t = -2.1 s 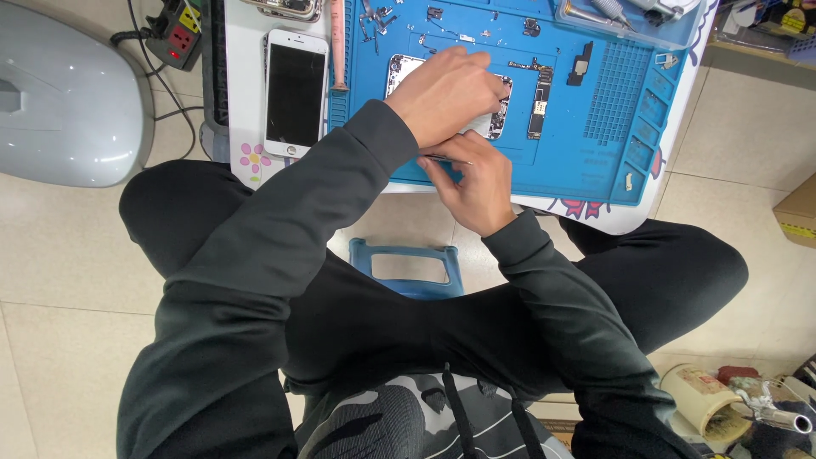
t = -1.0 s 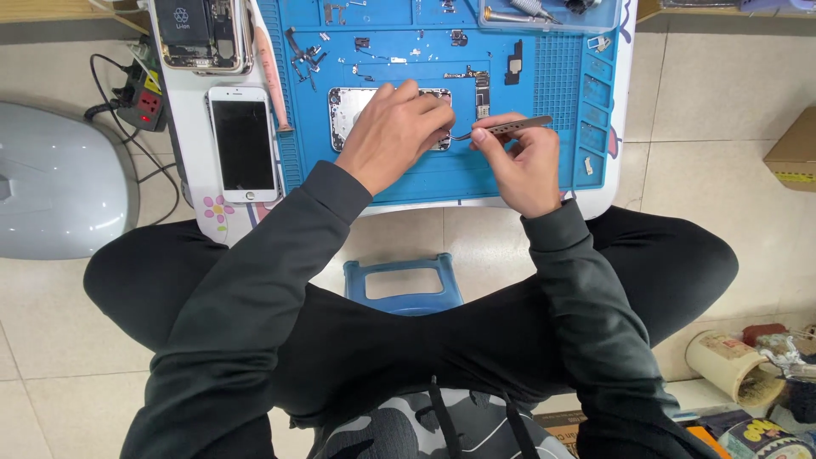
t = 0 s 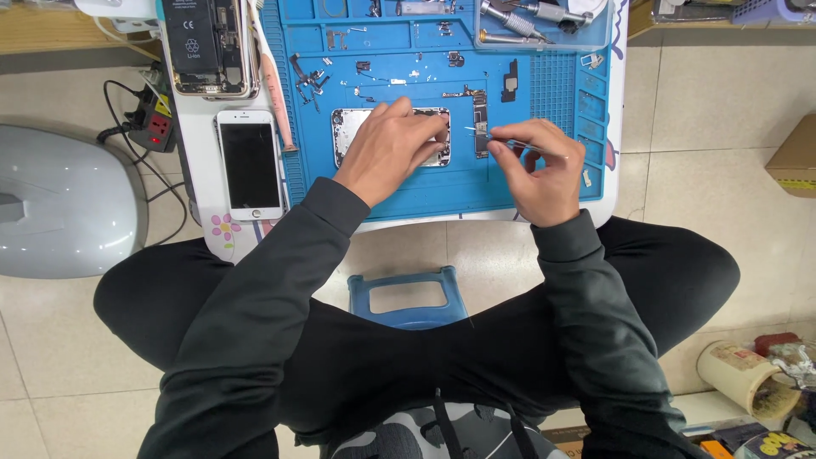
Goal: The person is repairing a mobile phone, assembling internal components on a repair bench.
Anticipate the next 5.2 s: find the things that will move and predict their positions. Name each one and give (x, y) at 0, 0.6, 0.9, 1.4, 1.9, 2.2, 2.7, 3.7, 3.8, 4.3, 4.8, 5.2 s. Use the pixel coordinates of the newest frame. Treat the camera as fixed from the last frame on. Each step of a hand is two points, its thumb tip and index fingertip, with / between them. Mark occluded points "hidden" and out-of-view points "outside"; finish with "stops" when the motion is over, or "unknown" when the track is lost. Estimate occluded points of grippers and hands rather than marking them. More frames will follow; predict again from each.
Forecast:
metal tweezers: (514, 143) (503, 144) (501, 141) (497, 140) (500, 140) (493, 147) (486, 157) (477, 160) (478, 160) (480, 158) (501, 151) (563, 155)
left hand: (442, 140)/(439, 138) (440, 141)/(432, 142) (441, 144)/(432, 144) (442, 145)/(433, 145) (442, 152)/(435, 149) (432, 153)/(430, 158) (427, 155)/(435, 162) (422, 156)/(435, 153) (424, 156)/(434, 155) (413, 154)/(426, 155) (426, 154)/(435, 159) (435, 165)/(434, 157)
right hand: (491, 138)/(491, 132) (473, 142)/(470, 138) (471, 141)/(468, 140) (467, 138)/(462, 139) (468, 138)/(463, 137) (469, 146)/(465, 145) (463, 155)/(457, 152) (457, 162)/(455, 154) (457, 162)/(455, 154) (459, 162)/(457, 153) (473, 149)/(472, 141) (562, 150)/(555, 129)

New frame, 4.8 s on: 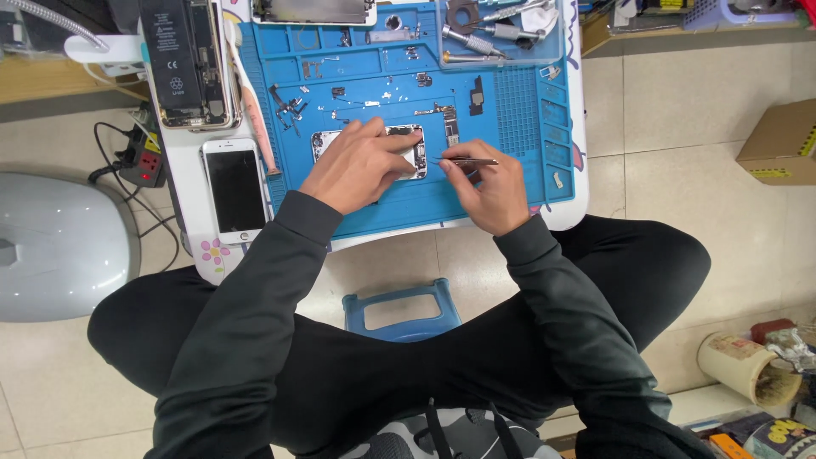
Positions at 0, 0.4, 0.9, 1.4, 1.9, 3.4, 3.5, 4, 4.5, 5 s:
metal tweezers: (468, 162) (534, 162) (509, 148) stops
silver precision screwdriver: (506, 32) (506, 32) (506, 32) (516, 29) (474, 137) (438, 156) (434, 159) (420, 158) (415, 152) (413, 153)
right hand: (445, 162)/(443, 155) (530, 158)/(522, 138) (553, 80)/(548, 67) (527, 38)/(530, 23) (457, 141)/(462, 132) (425, 162)/(423, 152) (424, 163)/(420, 155) (416, 159)/(415, 146) (423, 150)/(411, 138) (414, 153)/(406, 142)

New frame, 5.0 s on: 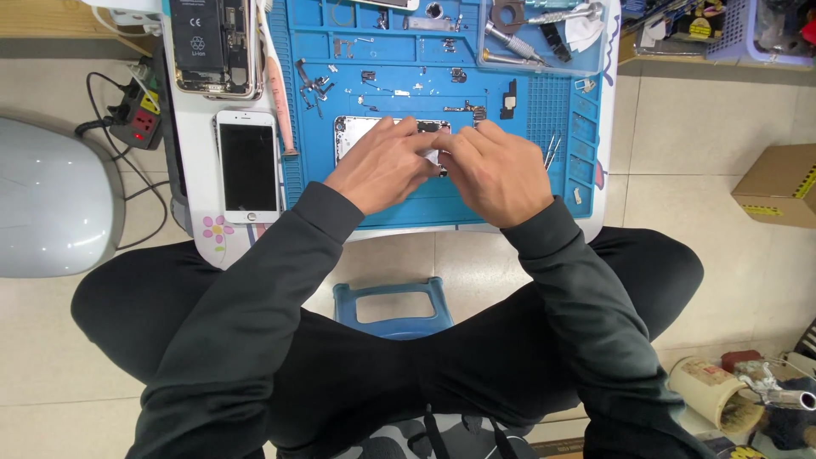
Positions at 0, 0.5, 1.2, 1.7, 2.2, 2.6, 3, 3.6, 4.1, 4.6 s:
silver precision screwdriver: (448, 152) (446, 153) (447, 151) (450, 153) (454, 156) (462, 154) (472, 151) (451, 174) stops
right hand: (445, 151)/(439, 139) (448, 152)/(441, 139) (447, 150)/(443, 139) (445, 147)/(438, 139) (448, 156)/(447, 149) (446, 155)/(442, 147) (452, 148)/(452, 159) (454, 173)/(447, 166) stops

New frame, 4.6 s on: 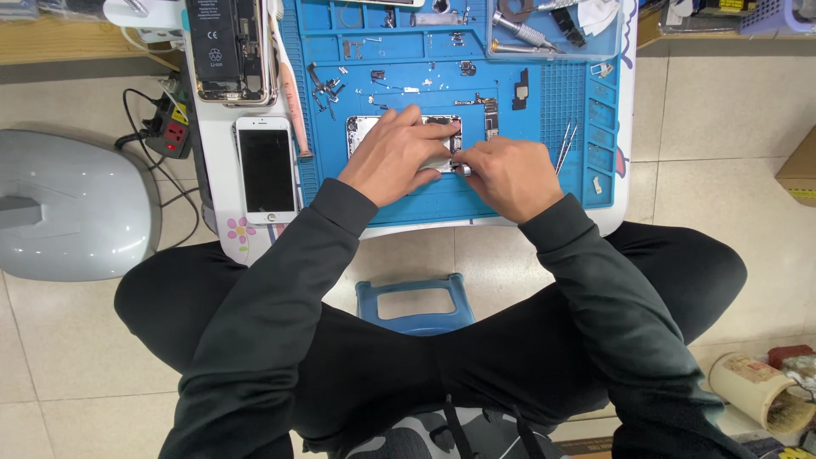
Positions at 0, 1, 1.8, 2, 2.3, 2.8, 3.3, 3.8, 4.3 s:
silver precision screwdriver: (463, 168) (511, 123) (513, 122) (517, 125) (510, 119) (485, 111) (474, 103) (472, 104) (467, 96)
left hand: (441, 171)/(445, 158) (437, 172)/(448, 151) (433, 169)/(447, 148) (435, 170)/(448, 150) (437, 172)/(448, 149) (437, 172)/(448, 149) (439, 174)/(444, 148) (438, 175)/(445, 153) (437, 169)/(449, 140)
right hand: (470, 171)/(462, 160) (492, 122)/(497, 124) (495, 122)/(494, 123) (495, 123)/(491, 120) (488, 117)/(482, 115) (466, 114)/(469, 112) (462, 110)/(464, 114) stops

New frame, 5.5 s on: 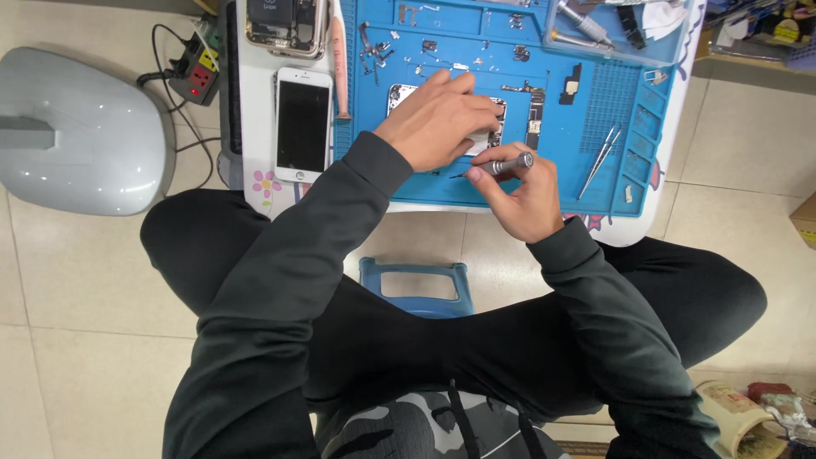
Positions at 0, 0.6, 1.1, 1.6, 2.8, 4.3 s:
metal tweezers: (599, 161) (599, 161) (599, 161) (599, 161) (599, 161) (569, 136)
silver precision screwdriver: (502, 166) (453, 178) (494, 155) (594, 119) (655, 11) (627, 29)
left hand: (470, 136)/(488, 126) (465, 138)/(470, 143) (472, 143)/(467, 145) (424, 148)/(405, 150) (427, 155)/(425, 148) (403, 144)/(409, 123)
right hand: (471, 175)/(476, 163) (435, 187)/(434, 167) (465, 166)/(469, 154) (567, 112)/(557, 112) (653, 25)/(652, 6) (598, 158)/(592, 143)

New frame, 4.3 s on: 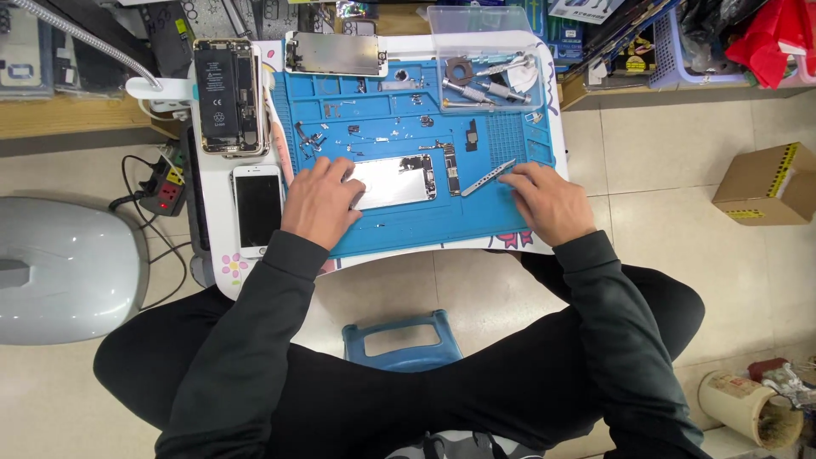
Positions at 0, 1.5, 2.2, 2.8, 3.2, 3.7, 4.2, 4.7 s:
metal tweezers: (488, 177) (442, 225) (395, 213) (394, 216) (396, 214) (394, 212) (390, 216) (406, 199)
left hand: (355, 212)/(357, 194) (359, 198)/(356, 193) (354, 194)/(354, 202) (347, 200)/(356, 199) (350, 208)/(357, 197) (351, 217)/(357, 200) (352, 217)/(359, 198) (368, 213)/(372, 198)
right hand: (518, 189)/(509, 179) (423, 229)/(418, 220) (384, 220)/(381, 217) (384, 223)/(383, 219) (386, 220)/(385, 218) (383, 220)/(381, 216) (381, 223)/(379, 220) (397, 204)/(395, 206)

